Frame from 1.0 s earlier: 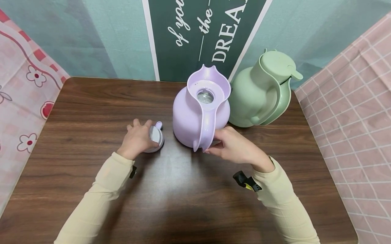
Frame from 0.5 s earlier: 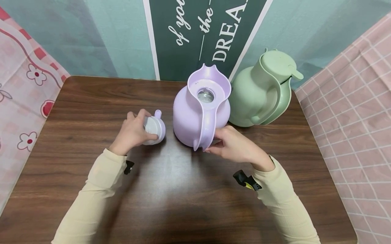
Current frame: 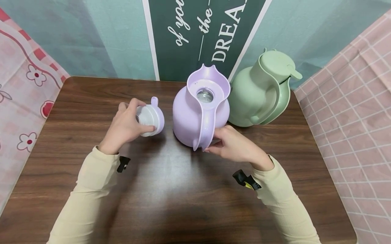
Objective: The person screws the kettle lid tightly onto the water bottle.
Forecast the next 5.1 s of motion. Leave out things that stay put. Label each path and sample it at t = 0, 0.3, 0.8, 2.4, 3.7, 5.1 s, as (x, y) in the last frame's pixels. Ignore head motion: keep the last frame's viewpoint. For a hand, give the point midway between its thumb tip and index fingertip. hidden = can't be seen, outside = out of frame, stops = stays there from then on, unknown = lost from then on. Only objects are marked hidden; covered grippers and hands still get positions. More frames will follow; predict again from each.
purple and white kettle lid: (151, 120) (148, 113) (152, 99) hidden (210, 81) (209, 82)
left hand: (151, 117) (148, 110) (150, 97) unknown

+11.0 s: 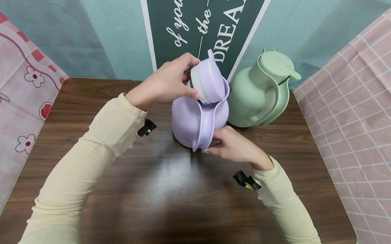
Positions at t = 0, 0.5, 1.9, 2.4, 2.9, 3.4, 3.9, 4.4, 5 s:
left hand: (203, 79) (204, 79) (215, 76) (211, 78) (209, 80) (209, 81) (214, 80) (212, 81) (210, 82)

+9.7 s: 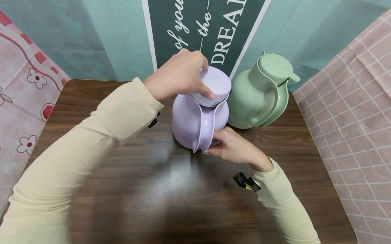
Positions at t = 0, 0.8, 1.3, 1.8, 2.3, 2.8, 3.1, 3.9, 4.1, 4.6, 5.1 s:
left hand: (213, 83) (208, 93) (214, 89) (213, 84) (212, 84) (214, 83) (216, 83) (215, 82) (213, 82) (208, 87) (209, 90)

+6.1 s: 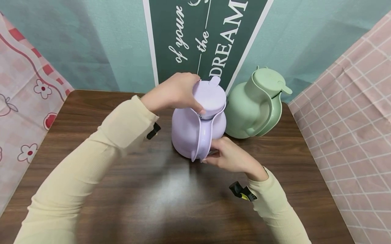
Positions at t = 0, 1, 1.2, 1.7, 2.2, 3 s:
left hand: (205, 99) (205, 95) (204, 93) (204, 90) (205, 97) (203, 93)

